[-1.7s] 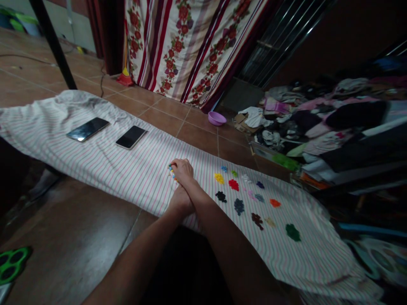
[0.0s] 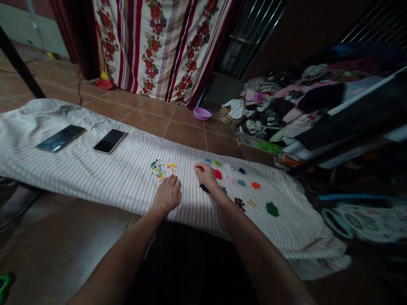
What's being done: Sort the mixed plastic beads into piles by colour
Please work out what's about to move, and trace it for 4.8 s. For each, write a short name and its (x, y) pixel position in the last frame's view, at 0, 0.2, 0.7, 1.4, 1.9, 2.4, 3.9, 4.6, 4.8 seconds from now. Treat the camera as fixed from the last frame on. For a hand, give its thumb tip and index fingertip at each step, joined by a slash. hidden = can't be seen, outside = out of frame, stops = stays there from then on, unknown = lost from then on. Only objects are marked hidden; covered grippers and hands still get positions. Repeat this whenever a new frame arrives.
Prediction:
small plastic bead: (195, 166) (209, 167) (222, 169) (220, 170) hidden hidden hidden hidden hidden
yellow plastic bead: hidden hidden hidden hidden hidden (176, 165) (176, 163) (194, 162) (201, 164)
right hand: (198, 169)/(194, 168) (211, 170)/(207, 168) (225, 172)/(221, 169) (224, 172)/(219, 170) (222, 170)/(218, 169) (188, 164)/(184, 162) (180, 167)/(176, 163) (197, 166)/(193, 163) (204, 166)/(200, 164)

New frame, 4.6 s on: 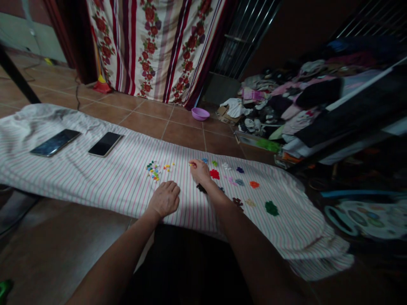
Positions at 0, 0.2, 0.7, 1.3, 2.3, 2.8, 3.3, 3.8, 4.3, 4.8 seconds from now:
yellow plastic bead: (190, 163) (198, 164) (201, 162) hidden hidden hidden hidden hidden hidden hidden
yellow plastic bead: hidden hidden hidden hidden (169, 166) (169, 166) (174, 167) (185, 166) (196, 165) hidden
right hand: (193, 166)/(189, 164) (201, 166)/(197, 165) (203, 164)/(199, 163) (203, 165)/(198, 164) (176, 164)/(172, 163) (175, 167)/(173, 166) (176, 170)/(174, 169) (186, 168)/(183, 168) (199, 164)/(196, 164) (197, 164)/(194, 165)

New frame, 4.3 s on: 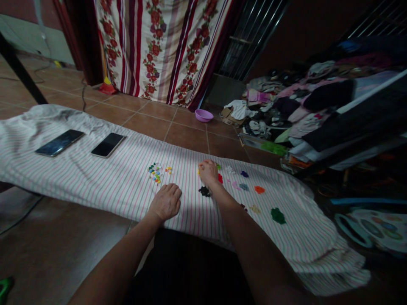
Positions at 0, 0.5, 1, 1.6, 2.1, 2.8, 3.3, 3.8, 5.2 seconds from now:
yellow plastic bead: hidden hidden (170, 169) (170, 171) (173, 172) (202, 167) (201, 168) hidden hidden
right hand: (202, 167)/(199, 166) (200, 167)/(196, 167) (174, 172)/(171, 171) (173, 175)/(170, 174) (175, 176)/(172, 174) (204, 168)/(199, 167) (204, 169)/(198, 168) (185, 165)/(181, 163) (164, 164)/(162, 162)

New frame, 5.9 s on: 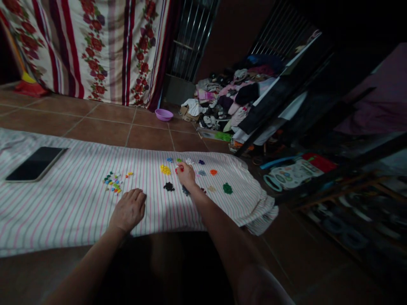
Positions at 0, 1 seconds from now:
pale plastic bead: (178, 164) (193, 159)
right hand: (180, 168)/(177, 167) (196, 160)/(193, 160)

